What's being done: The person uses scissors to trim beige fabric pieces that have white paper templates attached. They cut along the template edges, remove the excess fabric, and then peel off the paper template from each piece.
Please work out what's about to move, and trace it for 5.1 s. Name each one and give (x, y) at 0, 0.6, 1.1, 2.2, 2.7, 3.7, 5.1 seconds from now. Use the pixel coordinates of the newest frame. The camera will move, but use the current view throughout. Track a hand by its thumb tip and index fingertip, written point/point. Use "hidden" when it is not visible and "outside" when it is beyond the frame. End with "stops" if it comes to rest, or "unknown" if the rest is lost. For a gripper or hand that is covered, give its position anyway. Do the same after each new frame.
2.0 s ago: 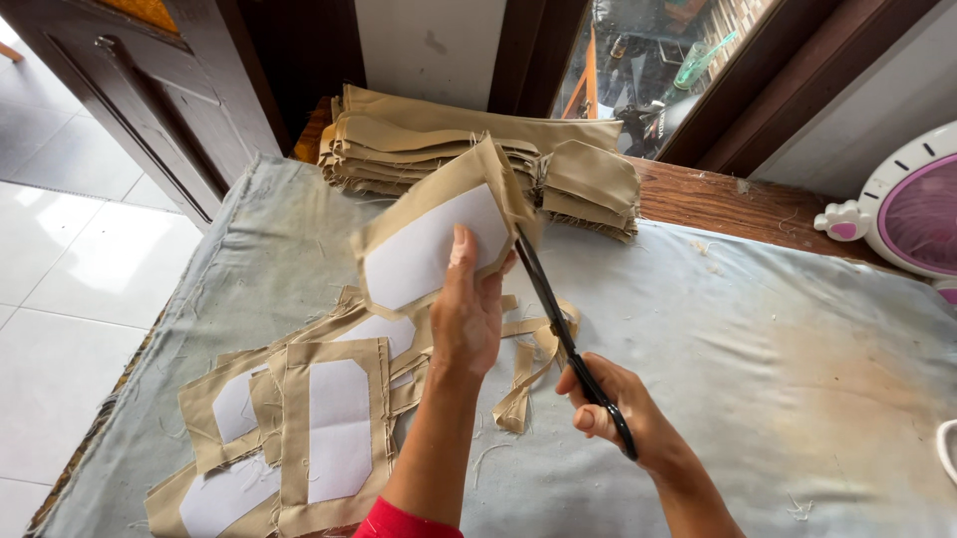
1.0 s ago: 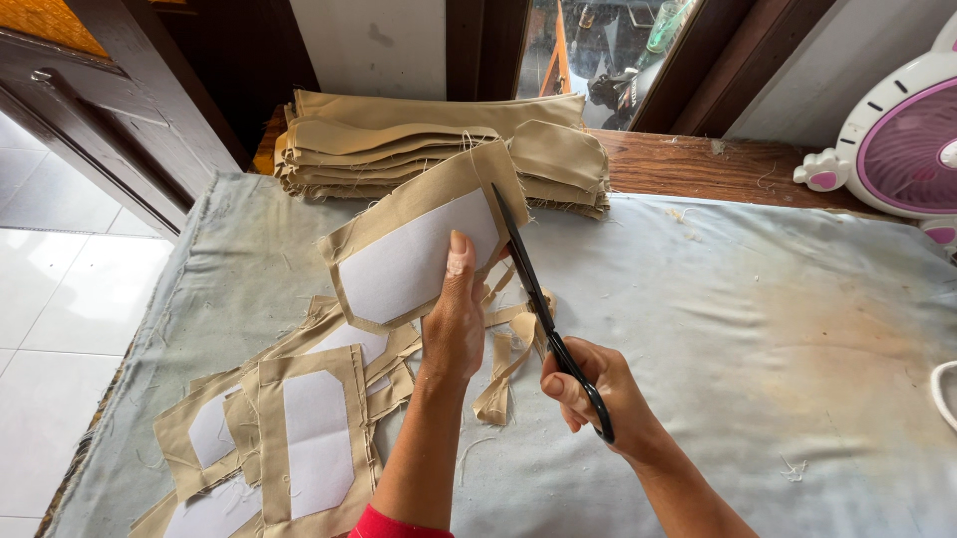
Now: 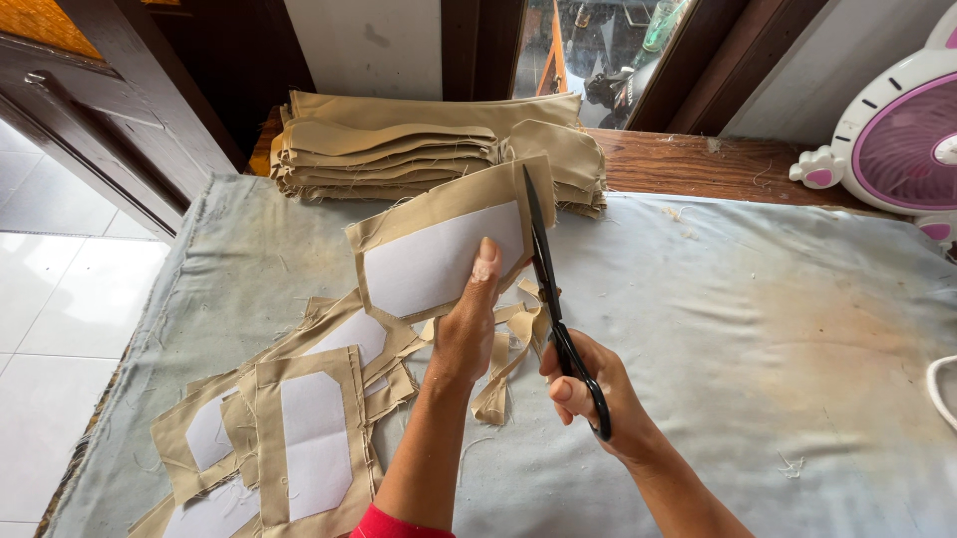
black tailor scissors: (556, 315) (558, 314) (562, 310) (549, 357) stops
beige fabric piece with white template: (446, 247) (445, 246) (453, 248) (383, 218) (388, 219) (375, 229) (363, 229)
left hand: (491, 251)/(497, 225) (494, 249)/(500, 219) (507, 252)/(511, 240) (399, 216)/(445, 206) (407, 217)/(455, 218) (416, 236)/(427, 214) (404, 237)/(434, 221)
right hand: (548, 385)/(547, 376) (541, 371)/(555, 383) (549, 360)/(557, 381) (563, 427)/(570, 428) (558, 426)/(571, 432) stops

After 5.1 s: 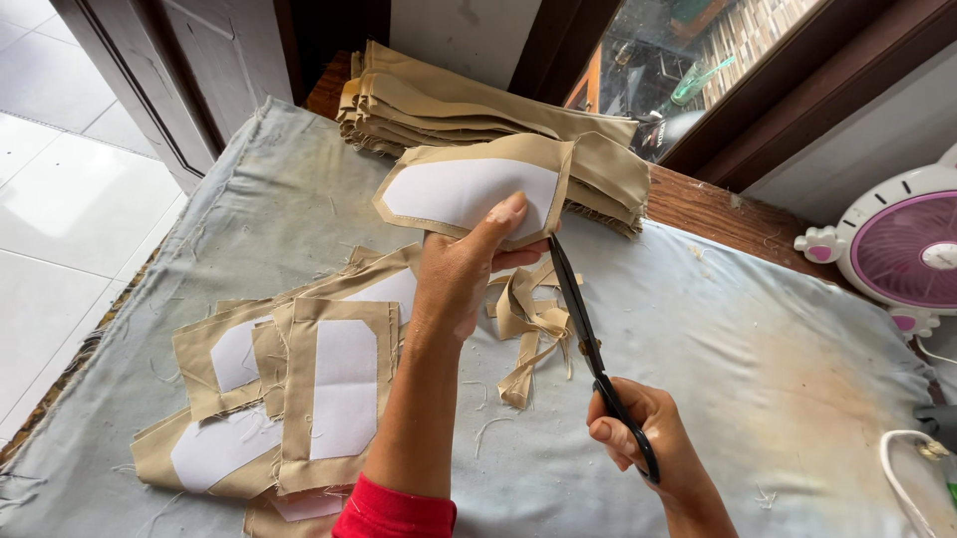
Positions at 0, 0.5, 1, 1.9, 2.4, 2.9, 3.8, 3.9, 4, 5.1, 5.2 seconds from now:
black tailor scissors: (595, 359) (598, 357) (773, 277) (652, 343) (642, 347) (640, 348) stops
beige fabric piece with white template: (473, 191) (470, 191) (630, 249) (551, 160) (555, 163) (556, 168) stops
left hand: (521, 208)/(535, 202) (519, 208)/(531, 205) (671, 282)/(653, 252) (529, 199)/(539, 191) (538, 202)/(545, 194) (540, 203)/(552, 202) (545, 209)/(563, 207) stops
right hand: (588, 424)/(599, 432) (592, 418)/(601, 435) (651, 303)/(636, 319) (585, 441)/(577, 446) (590, 442)/(589, 449) (583, 436)/(593, 454) stops

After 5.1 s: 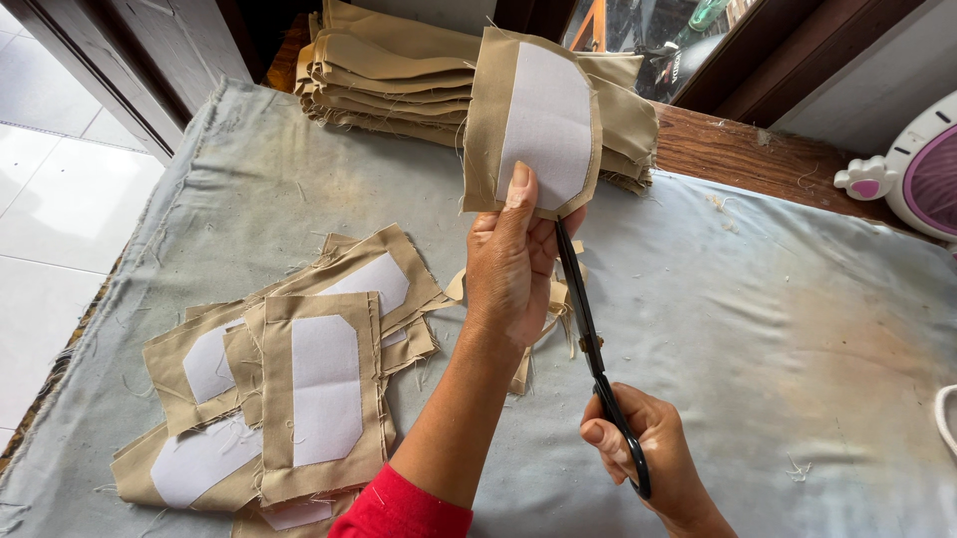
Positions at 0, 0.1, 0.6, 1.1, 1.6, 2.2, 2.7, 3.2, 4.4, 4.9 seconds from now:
black tailor scissors: (594, 356) (594, 356) (598, 358) (749, 393) stops
beige fabric piece with white template: (534, 124) (534, 125) (534, 126) (593, 182) (591, 188) (622, 262) (626, 260) (620, 267) (626, 273) (607, 265)
left hand: (523, 174)/(546, 169) (524, 174)/(547, 169) (524, 172)/(547, 163) (566, 215)/(571, 174) (591, 193)/(583, 181) (612, 219)/(619, 235) (604, 239)/(608, 209) (572, 220)/(581, 206) (604, 253)/(615, 221) (573, 220)/(540, 258)
right hand: (582, 423)/(591, 434) (580, 421)/(593, 437) (585, 423)/(598, 433) (699, 401)/(703, 369) (602, 245)/(602, 230) (641, 234)/(641, 227) (654, 234)/(652, 228) (661, 238)/(659, 239) (668, 246)/(661, 245) (641, 248)/(657, 242)

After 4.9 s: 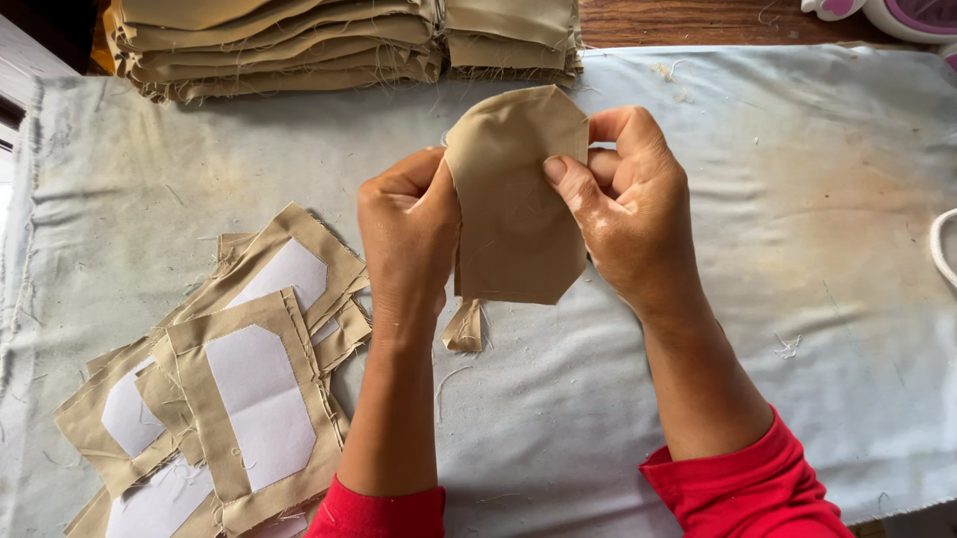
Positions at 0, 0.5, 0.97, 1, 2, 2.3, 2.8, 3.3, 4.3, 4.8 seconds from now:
beige fabric piece with white template: (517, 194) (537, 188) (528, 203) (528, 202) (554, 179) (508, 181) (527, 204) (556, 127) (545, 179) (494, 158)
left hand: (461, 150)/(431, 210) (545, 175)/(554, 141) (539, 154)/(545, 141) (542, 154)/(546, 140) (539, 190)/(514, 185) (496, 165)/(473, 190) (513, 182)/(505, 132) (565, 201)/(563, 163) (520, 182)/(518, 137) (450, 154)/(437, 177)
right hand: (554, 161)/(573, 148) (583, 133)/(597, 108) (567, 145)/(567, 144) (564, 147)/(565, 145) (565, 178)/(588, 178) (526, 228)/(561, 222) (545, 177)/(588, 180) (568, 176)/(593, 154) (563, 152)/(590, 155) (547, 185)/(547, 150)

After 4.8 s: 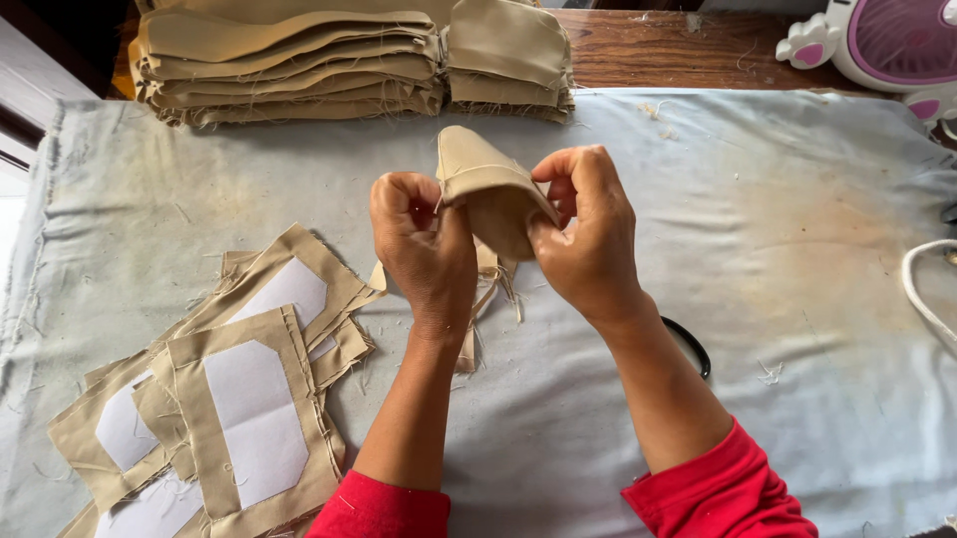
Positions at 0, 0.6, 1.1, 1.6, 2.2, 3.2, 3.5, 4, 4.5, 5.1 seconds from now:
beige fabric piece with white template: (490, 187) (536, 221) (482, 203) (470, 202) (435, 157) (449, 135) (478, 154) (543, 197) (539, 223) (481, 105)
left hand: (450, 182)/(437, 202) (490, 184)/(477, 130) (453, 165)/(459, 171) (427, 162)/(433, 175) (383, 172)/(411, 171) (451, 170)/(443, 170) (476, 172)/(447, 169) (482, 177)/(477, 177) (488, 170)/(474, 182) (441, 165)/(436, 183)
right hand: (540, 212)/(540, 181) (538, 216)/(568, 191) (561, 204)/(614, 202) (588, 200)/(628, 197) (533, 205)/(530, 206) (519, 201)/(526, 194) (557, 186)/(542, 207) (636, 125)/(600, 146) (599, 144)/(629, 136) (499, 208)/(522, 196)

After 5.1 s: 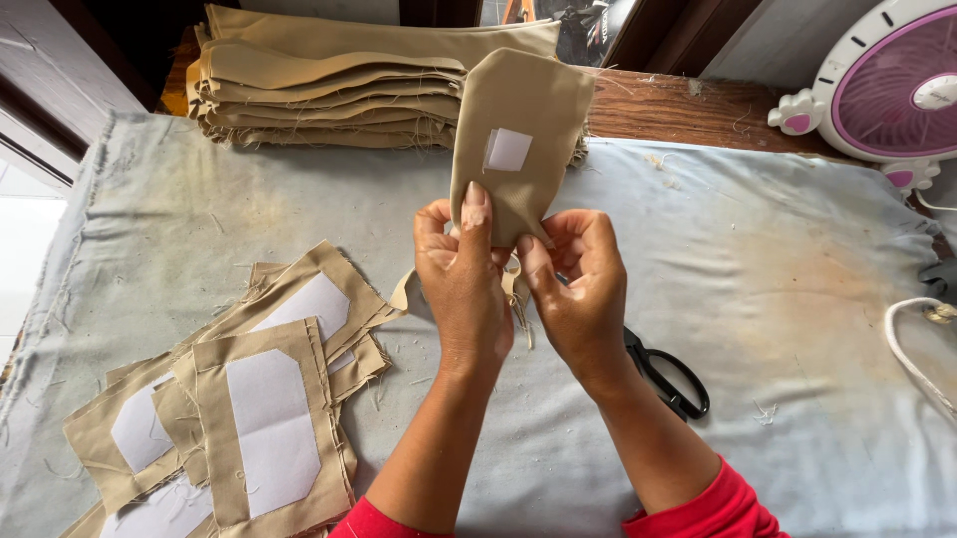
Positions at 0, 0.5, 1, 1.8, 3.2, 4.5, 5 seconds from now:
beige fabric piece with white template: (516, 146) (488, 151) (501, 171) (566, 254) (528, 234) (538, 83) hidden
left hand: (476, 197)/(467, 212) (456, 200)/(448, 220) (487, 215)/(469, 234) (551, 223)/(549, 213) (450, 205)/(460, 187) (534, 231)/(547, 214) (377, 242)/(343, 197)
right hand: (525, 239)/(547, 229) (529, 255)/(552, 220) (551, 242)/(568, 236) (604, 242)/(593, 247) (565, 236)/(572, 187) (588, 94)/(594, 77) (349, 354)/(334, 324)

